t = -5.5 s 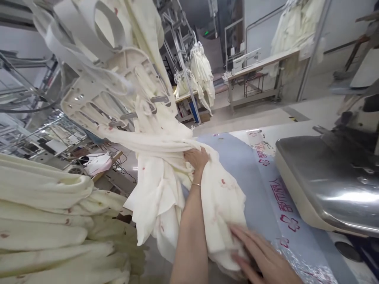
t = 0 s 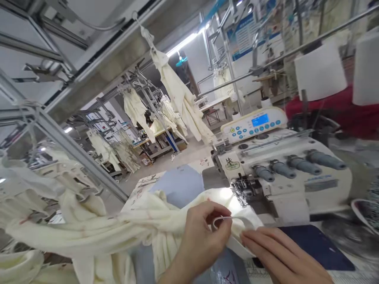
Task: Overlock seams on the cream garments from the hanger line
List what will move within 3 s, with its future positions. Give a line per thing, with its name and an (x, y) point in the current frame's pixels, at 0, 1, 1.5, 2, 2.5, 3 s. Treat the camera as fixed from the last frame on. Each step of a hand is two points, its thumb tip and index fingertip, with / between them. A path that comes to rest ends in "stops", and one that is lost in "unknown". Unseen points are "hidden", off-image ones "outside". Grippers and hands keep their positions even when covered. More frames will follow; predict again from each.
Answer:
cream garment with pink print: (166, 222) (176, 213) (175, 210) (176, 213) (174, 214) (178, 215)
white fabric strip: (243, 221) (244, 207) (243, 211) (244, 213) (241, 210) (245, 213)
left hand: (230, 217)/(233, 216) (234, 199)/(238, 201) (230, 202)/(232, 209) (228, 193)/(223, 196) (231, 197)/(223, 202) (231, 193)/(226, 195)
right hand: (262, 267)/(244, 239) (270, 234)/(258, 219) unknown

